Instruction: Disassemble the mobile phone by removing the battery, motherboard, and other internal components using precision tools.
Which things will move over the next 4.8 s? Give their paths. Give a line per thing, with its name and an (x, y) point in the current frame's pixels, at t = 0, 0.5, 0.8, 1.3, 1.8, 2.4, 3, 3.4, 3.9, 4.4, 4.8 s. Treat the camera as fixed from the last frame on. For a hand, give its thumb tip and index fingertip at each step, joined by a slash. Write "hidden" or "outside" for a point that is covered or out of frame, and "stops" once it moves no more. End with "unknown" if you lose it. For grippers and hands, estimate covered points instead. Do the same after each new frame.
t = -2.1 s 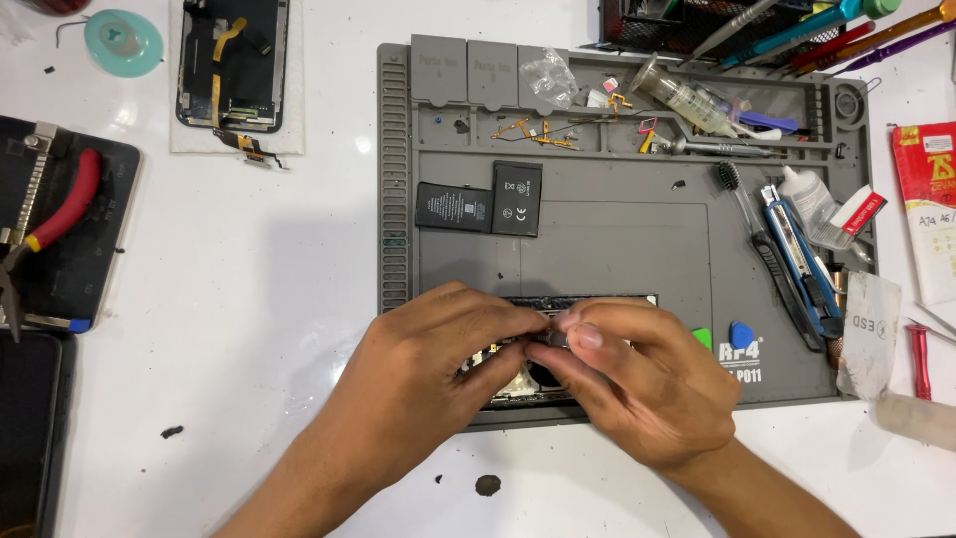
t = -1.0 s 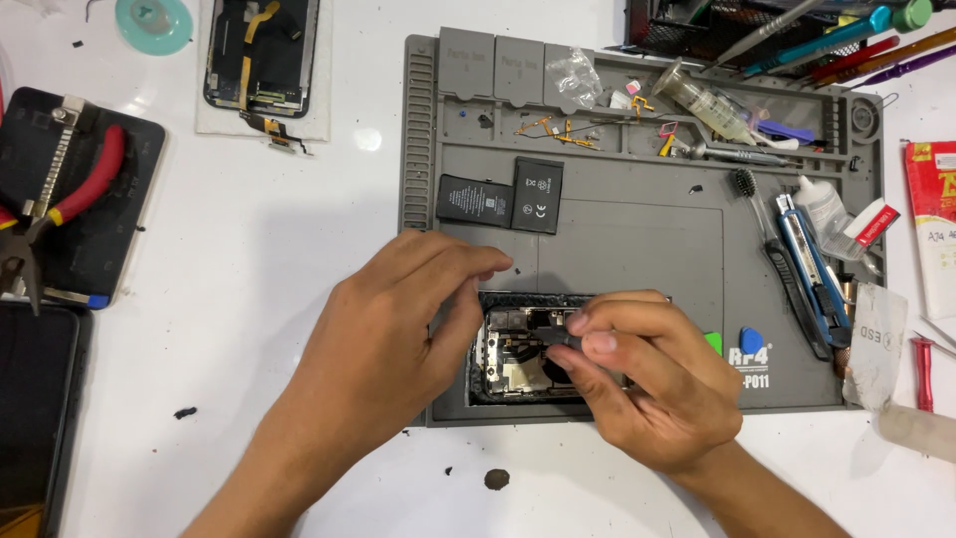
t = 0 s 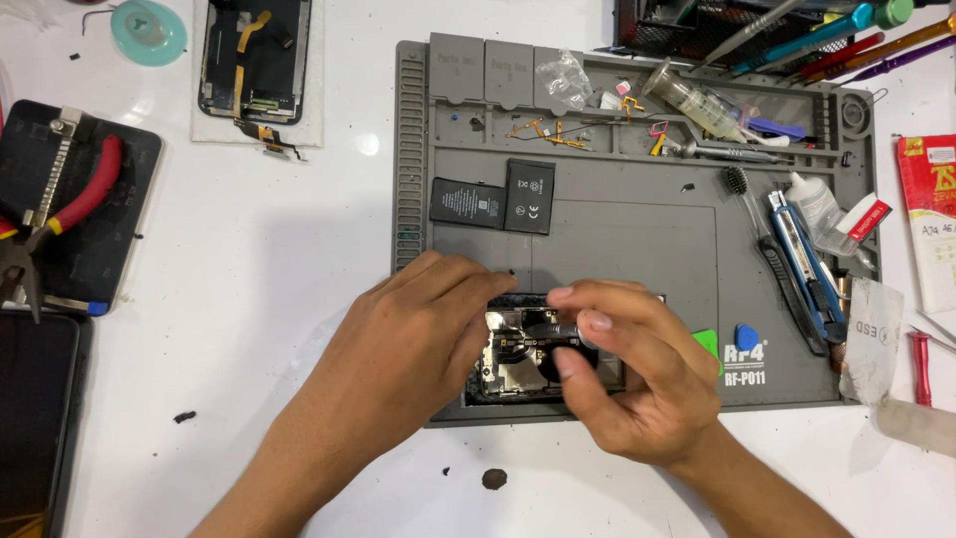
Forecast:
left hand: (474, 317)/(507, 287) (470, 320)/(497, 291) (476, 313)/(488, 311) (480, 322)/(489, 311) (482, 322)/(490, 311) (466, 302)/(470, 266) (463, 333)/(481, 326) (453, 336)/(470, 332) (450, 338)/(466, 331) (451, 332)/(471, 326) (484, 325)/(483, 303)

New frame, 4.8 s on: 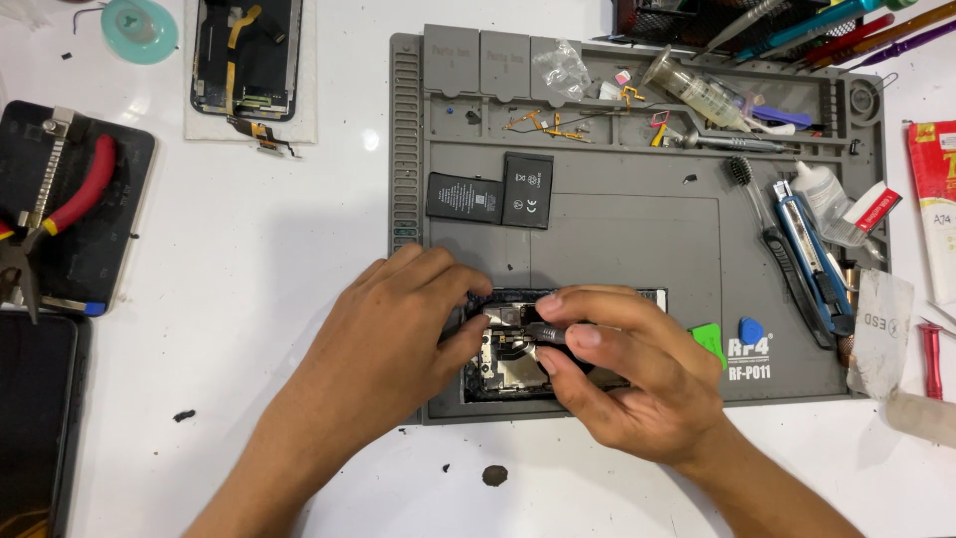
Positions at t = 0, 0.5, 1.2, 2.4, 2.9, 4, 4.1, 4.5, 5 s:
grey precision screwdriver: (550, 335) (557, 329) (600, 279) (534, 314) (531, 306) (534, 300) (536, 299) (569, 291) (571, 290)
left hand: (481, 321)/(480, 298) (454, 293)/(473, 282) (471, 291)/(479, 279) (446, 299)/(462, 287) (450, 304)/(464, 294) (456, 324)/(473, 317) (464, 328)/(477, 322) (461, 325)/(453, 338) (438, 310)/(436, 307)
right hand: (550, 358)/(579, 332) (567, 350)/(584, 324) (599, 297)/(665, 250) (531, 331)/(573, 288) (529, 325)/(567, 269) (529, 320)/(569, 263) (531, 317)/(571, 260) (561, 310)/(617, 253) (559, 312)/(616, 256)

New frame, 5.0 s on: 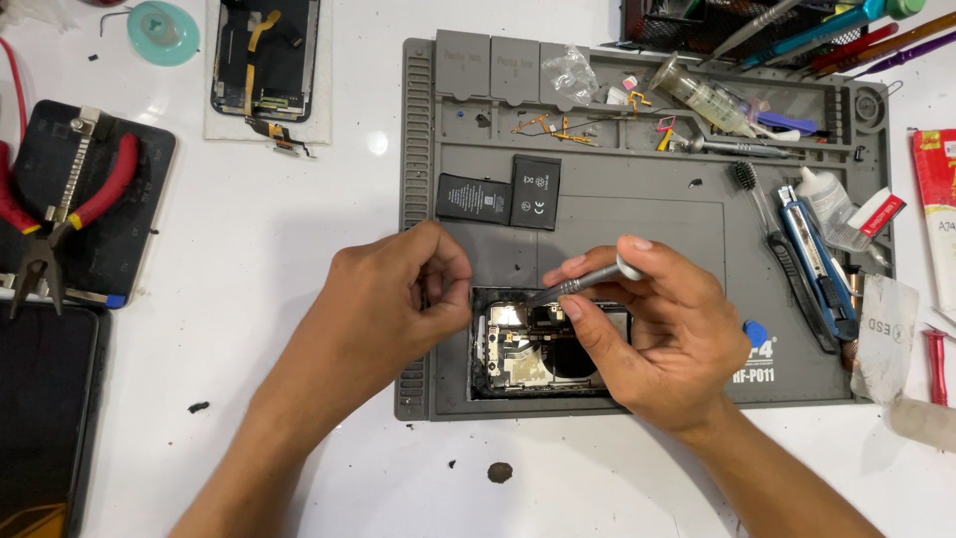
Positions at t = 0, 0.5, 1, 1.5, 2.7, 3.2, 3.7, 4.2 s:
grey precision screwdriver: (583, 281) (580, 282) (564, 292) (531, 312) (506, 324) (507, 325) (506, 318) (516, 312)
left hand: (451, 301)/(450, 298) (450, 260)/(468, 239) (441, 281)/(472, 265) (471, 319)/(496, 306) (498, 343)/(525, 320) (506, 337)/(511, 324) (499, 340)/(510, 329) (461, 348)/(521, 314)
right hand: (571, 303)/(627, 247) (574, 301)/(630, 248) (562, 308)/(611, 266) (532, 320)/(563, 291) (505, 350)/(511, 322) (515, 340)/(519, 323) (517, 334)/(512, 312) (539, 323)/(524, 302)

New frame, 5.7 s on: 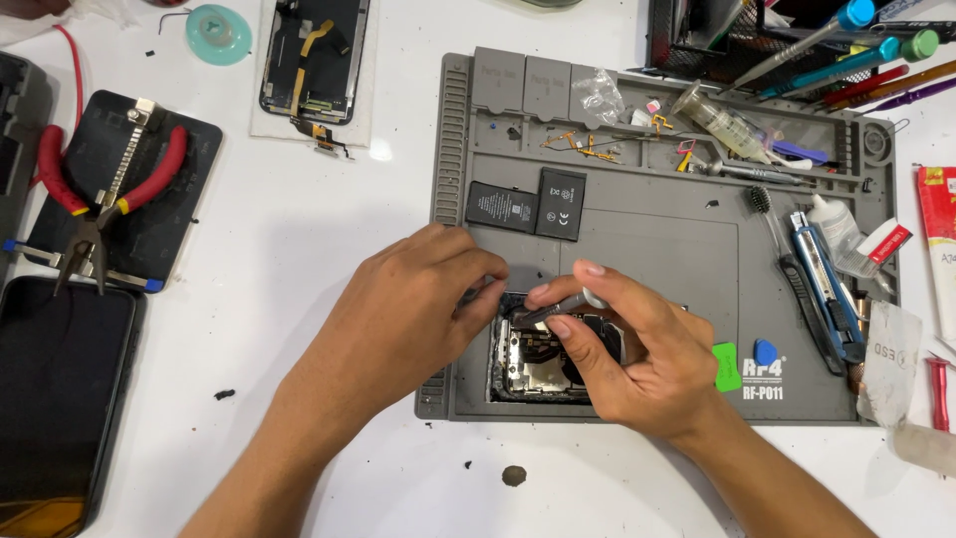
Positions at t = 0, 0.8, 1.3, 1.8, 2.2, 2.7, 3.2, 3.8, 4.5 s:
grey precision screwdriver: (556, 308) (555, 309) (532, 329) (541, 315) (564, 300) (738, 255) (738, 297) (743, 332) (842, 355)
left hand: (497, 285)/(498, 278) (498, 302)/(504, 294) (530, 349)/(531, 343) (470, 318)/(507, 279) (473, 315)/(489, 309) (476, 313)/(472, 348) (448, 325)/(482, 342) (515, 330)/(514, 331) (508, 424)/(534, 303)
right hand: (559, 319)/(582, 273) (557, 321)/(579, 275) (533, 347)/(543, 323) (526, 348)/(548, 293) (562, 316)/(602, 251) (710, 286)/(864, 195) (744, 322)/(757, 279) (925, 347)/(903, 320) (832, 378)/(848, 366)

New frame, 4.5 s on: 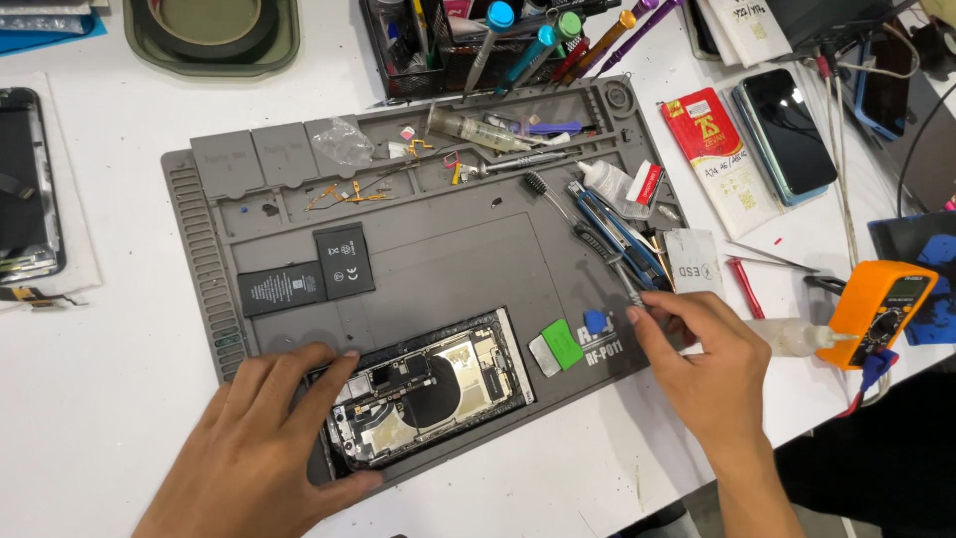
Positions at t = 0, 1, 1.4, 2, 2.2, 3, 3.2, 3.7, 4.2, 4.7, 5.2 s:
metal tweezers: (771, 259) (668, 263) (606, 266) (343, 366) (340, 370) (340, 368) (341, 367) (344, 366) (346, 366) (356, 304) (341, 326)
left hand: (376, 479)/(350, 356) (368, 451)/(338, 337) (370, 452)/(349, 353) (378, 463)/(350, 361) (379, 463)/(350, 361) (382, 460)/(354, 358) (382, 459)/(353, 358) (382, 458)/(354, 356) (381, 458)/(356, 359) (386, 434)/(300, 316) (306, 376)/(301, 348)

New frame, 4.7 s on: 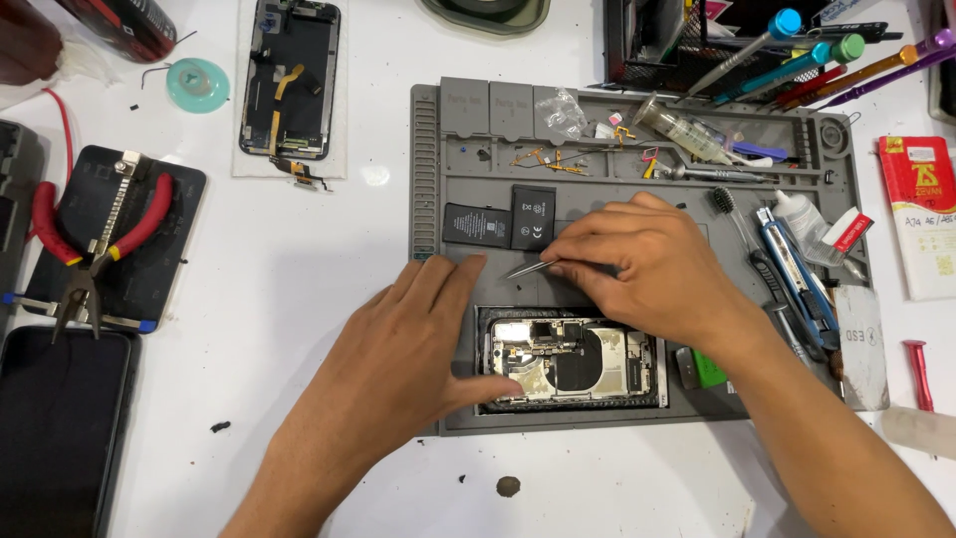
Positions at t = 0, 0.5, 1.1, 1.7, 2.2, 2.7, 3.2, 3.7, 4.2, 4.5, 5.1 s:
metal tweezers: (544, 265) (526, 279) (527, 264) (534, 269) (663, 254) (689, 250) (700, 265) (676, 256) (576, 350) (562, 338) (558, 341)
left hand: (519, 393)/(479, 260) (466, 316)/(467, 289) (468, 316)/(473, 285) (462, 324)/(487, 273) (461, 310)/(477, 267) (477, 357)/(487, 334) (485, 341)/(477, 347) (517, 416)/(511, 315) (520, 384)/(513, 325) stops
right hand: (552, 264)/(544, 260) (532, 281)/(524, 272) (534, 265)/(529, 258) (539, 272)/(530, 257) (656, 268)/(653, 237) (692, 266)/(688, 237) (555, 348)/(553, 335) (677, 270)/(684, 244) (615, 347)/(589, 341) (572, 347)/(568, 330) (569, 347)/(564, 333)

